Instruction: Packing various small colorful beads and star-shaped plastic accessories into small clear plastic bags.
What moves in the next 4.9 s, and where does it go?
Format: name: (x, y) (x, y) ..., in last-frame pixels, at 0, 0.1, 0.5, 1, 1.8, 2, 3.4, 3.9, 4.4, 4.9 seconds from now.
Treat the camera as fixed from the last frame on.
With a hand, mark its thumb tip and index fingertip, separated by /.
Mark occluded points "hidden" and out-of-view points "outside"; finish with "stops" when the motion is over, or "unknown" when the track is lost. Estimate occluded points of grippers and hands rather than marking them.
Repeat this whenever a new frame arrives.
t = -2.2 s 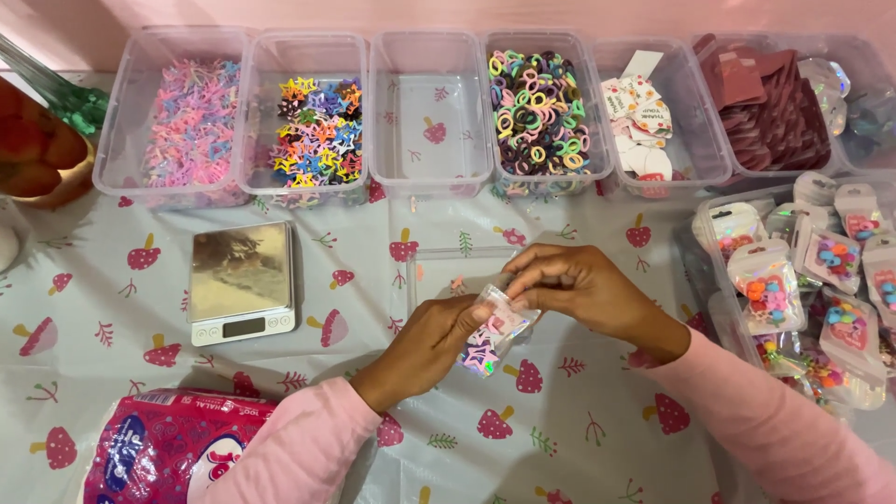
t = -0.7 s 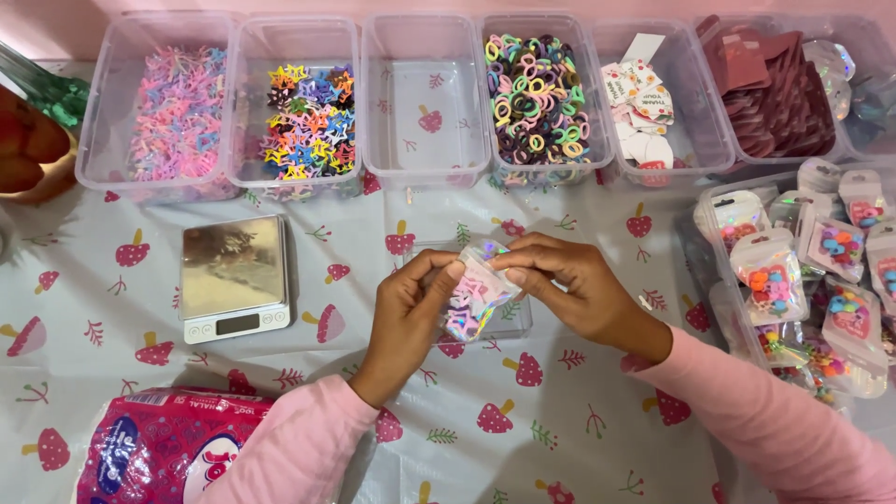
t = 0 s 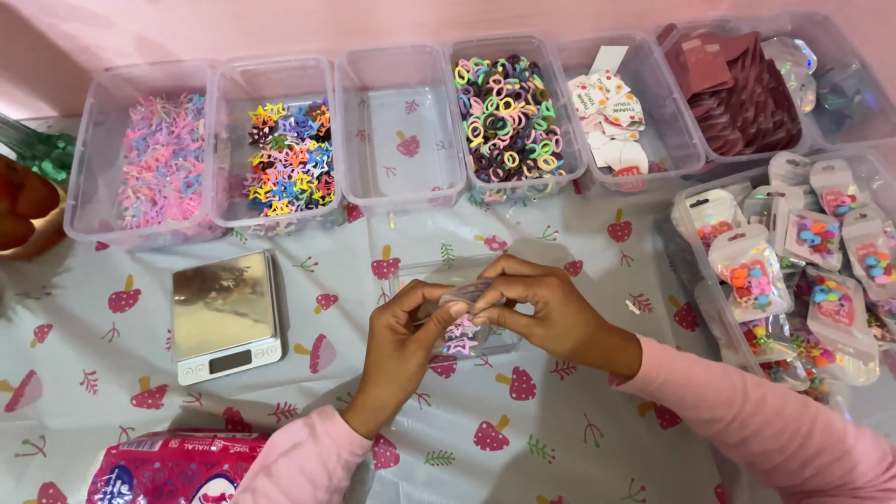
holographic pouch with star clips: (461, 322) (460, 319) (468, 325) (470, 294) (739, 252) outside hidden hidden hidden (882, 263)
clear holographic zip pouch: hidden hidden hidden hidden hidden hidden hidden (775, 77) outside (472, 264)
left hand: (460, 305)/(462, 295) (457, 301)/(460, 289) (466, 313)/(465, 300) (441, 303)/(442, 270) (435, 300)/(442, 275) (435, 300)/(440, 274) (515, 275)/(528, 251) (748, 174)/(758, 132) (638, 212)/(642, 156) (445, 273)/(471, 260)
right hand: (478, 314)/(469, 307) (481, 308)/(464, 294) (481, 310)/(467, 260) (487, 289)/(476, 255) (798, 254)/(795, 209) outside (749, 107)/(771, 78) (780, 107)/(803, 66) (819, 25)/outside (484, 318)/(471, 270)

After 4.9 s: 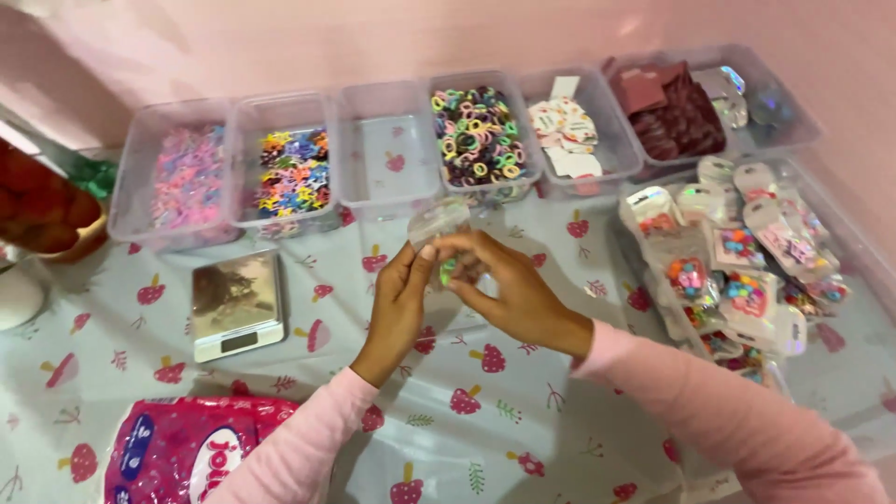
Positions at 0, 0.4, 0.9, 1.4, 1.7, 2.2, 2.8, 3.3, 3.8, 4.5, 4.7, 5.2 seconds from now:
clear holographic zip pouch: (441, 241) (464, 285) (462, 297) (463, 298) (462, 289) (471, 302) (474, 306) (309, 224) (231, 230) (217, 231) (225, 230) (228, 228)
left hand: (421, 251)/(443, 241) (454, 281)/(448, 231) (451, 289)/(456, 280) (459, 288)/(460, 292) (445, 275)/(456, 252) (461, 290)/(498, 285) (480, 314)/(497, 302) (284, 214)/(329, 203) (208, 223)/(244, 201) (202, 231)/(227, 206) (212, 230)/(234, 205) (215, 228)/(240, 204)
right hand: (451, 283)/(438, 242) (489, 264)/(484, 239) (486, 275)/(476, 265) (474, 297)/(465, 288) (475, 294)/(465, 293) (464, 317)/(463, 313) (462, 320)/(471, 322) (484, 293)/(472, 260) (405, 207)/(388, 196) (319, 202)/(292, 182) (316, 189)/(307, 190) (318, 210)/(294, 201)

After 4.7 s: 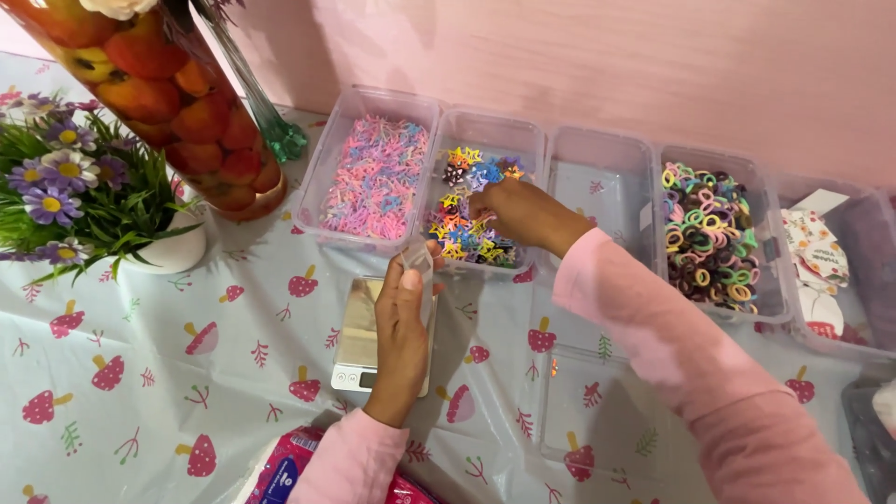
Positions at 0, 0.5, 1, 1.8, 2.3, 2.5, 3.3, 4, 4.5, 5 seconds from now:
clear holographic zip pouch: (419, 272) (423, 271) (429, 271) (508, 312) (429, 287) (423, 282) (480, 314) (607, 380) (607, 387) (622, 409)
white star clip: hidden hidden (476, 216) (588, 414) (631, 443) (631, 443) (631, 443) (631, 443) (657, 431) (689, 416)
white star clip: hidden hidden hidden (568, 401) (581, 403) (581, 403) (581, 403) (581, 403) (581, 403) (588, 408)
pink star clip: hidden hidden hidden hidden hidden hidden (609, 415) (594, 410) (595, 418) (605, 434)
left hand: (410, 272)/(431, 243) (416, 271)/(440, 244) (420, 272)/(444, 246) (501, 312)/(528, 295) (411, 275)/(442, 247) (405, 274)/(437, 246) (462, 281)/(504, 277) (610, 349)/(646, 359) (606, 351)/(645, 373) (627, 383)/(653, 394)
right hand: (490, 226)/(479, 223) (483, 250)/(461, 231) (478, 223)/(470, 219) (584, 404)/(568, 397) (500, 221)/(491, 217) (477, 230)/(472, 220) (618, 409)/(604, 409) (682, 397)/(666, 377) (617, 455)/(609, 422) (700, 424)/(696, 415)

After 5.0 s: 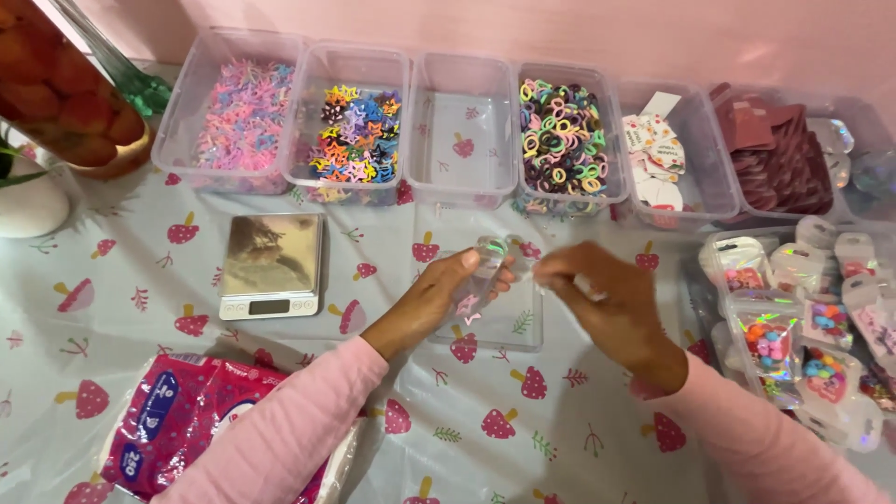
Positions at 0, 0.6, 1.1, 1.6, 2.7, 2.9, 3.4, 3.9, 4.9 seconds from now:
clear holographic zip pouch: (480, 279) (445, 248) (465, 258) (491, 284) (453, 254) (469, 267) (485, 283) (493, 292) (518, 266)
white star clip: (472, 299) (474, 299) (498, 313) (519, 271) hidden hidden hidden hidden hidden
pink star clip: (470, 316) (470, 316) (470, 316) (470, 316) (496, 331) (503, 306) (507, 280) hidden hidden
pink star clip: (468, 302) (445, 267) (458, 284) (476, 307) (448, 276) (460, 289) hidden hidden hidden
left hand: (475, 251)/(509, 265) (430, 214)/(469, 215) (459, 228)/(497, 241) (485, 256)/(519, 274) (447, 221)/(486, 241) (468, 239)/(499, 260) (489, 268)/(521, 276) (499, 274)/(531, 269) (516, 232)/(545, 252)
right hand: (543, 279)/(535, 269) (490, 311)/(465, 304) (508, 315)/(486, 310) (529, 270)/(521, 267) (494, 339)/(485, 329) (514, 310)/(502, 310) (521, 284)/(507, 268) (519, 274)/(507, 261) (657, 214)/(647, 191)

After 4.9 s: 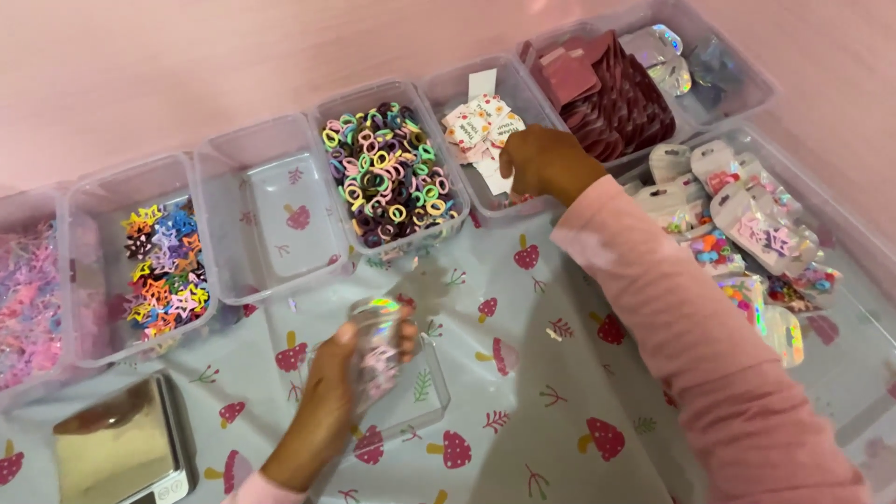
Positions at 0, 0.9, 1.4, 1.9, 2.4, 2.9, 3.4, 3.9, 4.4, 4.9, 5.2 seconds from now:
clear holographic zip pouch: (375, 350) (363, 347) (359, 377) (376, 386) (369, 371) (374, 379) (375, 354) (387, 372) (390, 362) (697, 216) (732, 265)
small red sticker: hidden hidden (390, 277) (363, 363) (361, 379) (365, 393) (366, 369) (380, 376) hidden hidden hidden
left hand: (348, 323)/(407, 311) (327, 321)/(388, 307) (313, 366)/(391, 348) (338, 363)/(408, 363) (333, 352)/(399, 350) (342, 355)/(403, 364) (381, 362)/(378, 346) (378, 363)/(379, 354) (373, 356)/(377, 336) (346, 349)/(347, 315) (348, 351)/(348, 317)
right hand: (524, 199)/(507, 178) (522, 189)/(529, 174) (425, 270)/(384, 273) (373, 351)/(359, 355) (384, 366)/(362, 352) (384, 389)/(378, 373) (399, 349)/(375, 341) (393, 357)/(368, 318) (390, 350)/(374, 326) (732, 187)/(717, 164) (750, 211)/(767, 162)

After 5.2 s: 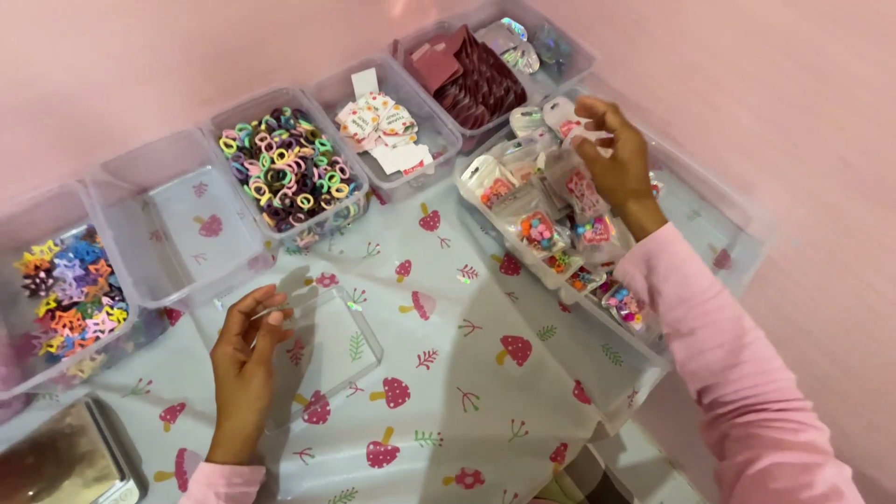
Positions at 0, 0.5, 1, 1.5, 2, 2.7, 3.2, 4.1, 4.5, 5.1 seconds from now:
clear holographic zip pouch: (577, 185) (598, 206) stops
clear holographic zip pouch: hidden hidden hidden (539, 44) (541, 42) (307, 223) (304, 349) (304, 361) (306, 353) (315, 355)
left hand: (276, 315)/(271, 289) (299, 324)/(310, 311) (297, 345)/(305, 334) (409, 180)/(412, 168) (463, 140)/(463, 119) (297, 249)/(314, 234) (288, 355)/(264, 302) (292, 352)/(299, 353) (261, 348)/(311, 314) (281, 352)/(330, 318)
right hand: (578, 141)/(578, 101) (570, 140)/(561, 128) (578, 52)/(570, 47) (566, 46)/(557, 36) (569, 54)/(562, 41) (351, 277)/(303, 249) (328, 313)/(302, 301) (327, 352)/(313, 343) (333, 347)/(326, 344) (319, 355)/(319, 356)

